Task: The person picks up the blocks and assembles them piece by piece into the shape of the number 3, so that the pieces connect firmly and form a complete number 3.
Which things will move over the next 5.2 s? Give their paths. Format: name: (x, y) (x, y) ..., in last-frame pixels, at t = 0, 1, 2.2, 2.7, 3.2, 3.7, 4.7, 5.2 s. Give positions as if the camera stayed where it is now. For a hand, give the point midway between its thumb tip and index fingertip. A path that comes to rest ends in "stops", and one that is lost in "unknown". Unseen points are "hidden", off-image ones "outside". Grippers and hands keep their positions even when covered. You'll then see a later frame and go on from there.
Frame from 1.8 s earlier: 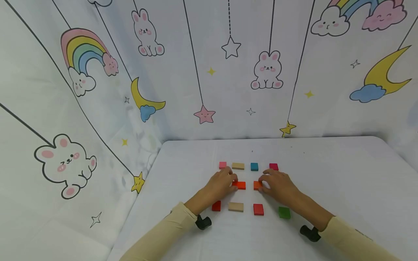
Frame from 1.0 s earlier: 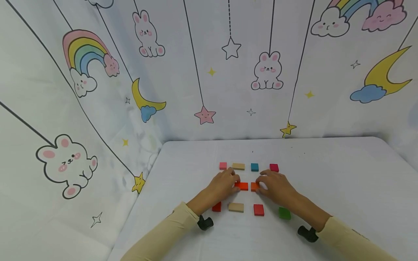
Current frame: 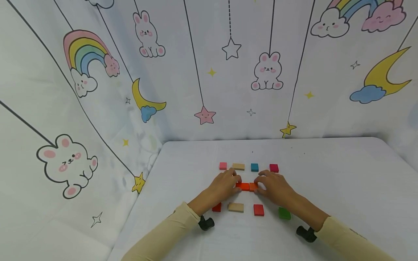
magenta square block: (274, 167) (274, 167) (273, 168) (274, 168) (273, 170) (269, 172) (261, 176) (258, 179)
right hand: (257, 190) (258, 182) (279, 169) (279, 170) (278, 172) (275, 175) (266, 180) (263, 182)

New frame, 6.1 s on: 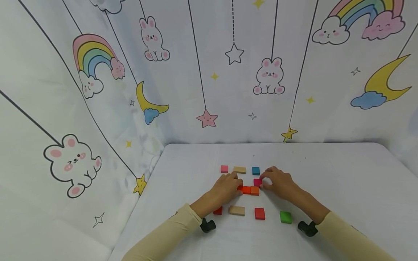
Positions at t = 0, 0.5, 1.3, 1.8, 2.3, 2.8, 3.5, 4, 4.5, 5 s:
right hand: (262, 186) (262, 186) (262, 186) (262, 184) (262, 174) (261, 170) (260, 172) stops

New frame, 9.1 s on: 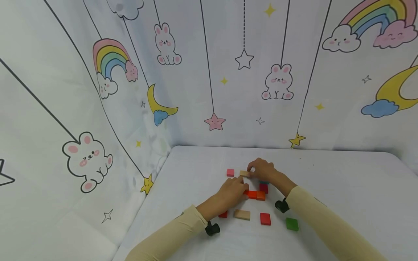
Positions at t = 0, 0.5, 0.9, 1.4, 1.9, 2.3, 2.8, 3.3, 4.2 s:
right hand: (250, 176) (253, 177) (254, 177) (256, 178) (256, 178) (256, 178) (256, 178) (250, 175) (235, 173)

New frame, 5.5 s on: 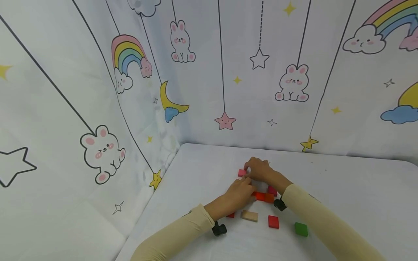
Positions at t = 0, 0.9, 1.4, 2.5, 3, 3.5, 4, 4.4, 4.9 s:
light pink square block: (242, 173) (248, 174) (249, 174) stops
right hand: (245, 175) (251, 177) (252, 177) (254, 179) (254, 178) (265, 179) (283, 199) (302, 220) (309, 233)

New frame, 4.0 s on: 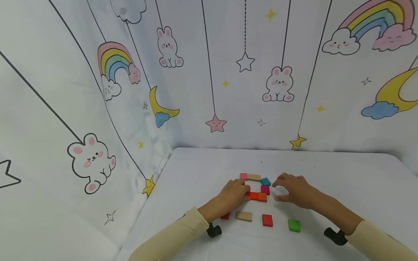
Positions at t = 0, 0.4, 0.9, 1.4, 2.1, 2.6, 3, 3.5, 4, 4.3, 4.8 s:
green square block: (294, 225) (294, 225) (294, 225) (294, 225) (289, 216) (281, 210) (273, 207) (268, 206) stops
right hand: (276, 197) (294, 216) (301, 229) (298, 230) (292, 221) (285, 216) (278, 214) (272, 212) stops

